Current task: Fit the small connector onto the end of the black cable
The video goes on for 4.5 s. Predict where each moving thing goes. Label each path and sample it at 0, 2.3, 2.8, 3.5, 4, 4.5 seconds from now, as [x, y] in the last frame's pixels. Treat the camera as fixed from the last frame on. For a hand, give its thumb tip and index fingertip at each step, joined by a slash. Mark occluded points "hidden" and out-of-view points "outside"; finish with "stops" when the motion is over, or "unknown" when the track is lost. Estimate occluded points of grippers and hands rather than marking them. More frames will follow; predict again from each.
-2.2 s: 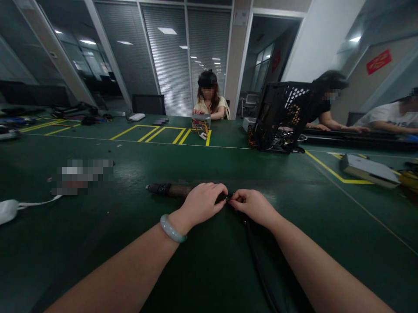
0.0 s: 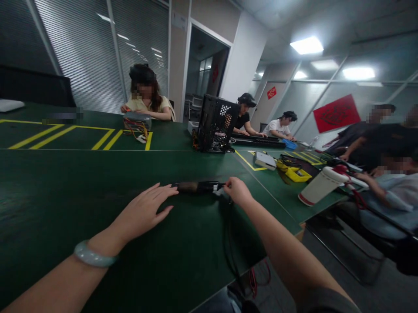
black and brown electric screwdriver: [193, 187] hidden hidden [173, 144] [106, 206] [101, 208]
black cable: [229, 239] hidden hidden [260, 268] [187, 205] [203, 236]
left hand: [171, 209]/[178, 191] [170, 216]/[175, 194] [170, 214]/[176, 196] [164, 222]/[176, 215] [158, 212]/[168, 206] [158, 195]/[164, 187]

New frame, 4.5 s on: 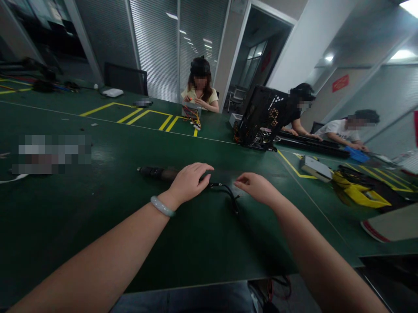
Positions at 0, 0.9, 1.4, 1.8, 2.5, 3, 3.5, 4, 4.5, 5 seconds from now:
black cable: [242, 224] [234, 231] [234, 232] [236, 233] [233, 227] stops
left hand: [209, 176]/[214, 170] [211, 188]/[213, 183] [212, 187]/[212, 183] [212, 188]/[212, 185] stops
right hand: [234, 184]/[237, 184] [219, 193]/[218, 195] [219, 192]/[218, 192] [222, 190]/[222, 191] [220, 190]/[220, 190] stops

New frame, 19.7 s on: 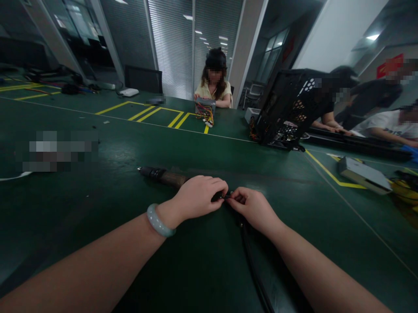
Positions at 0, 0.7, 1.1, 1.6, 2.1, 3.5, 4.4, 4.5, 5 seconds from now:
black cable: [248, 252] [248, 250] [248, 250] [247, 250] [247, 250] [245, 241] stops

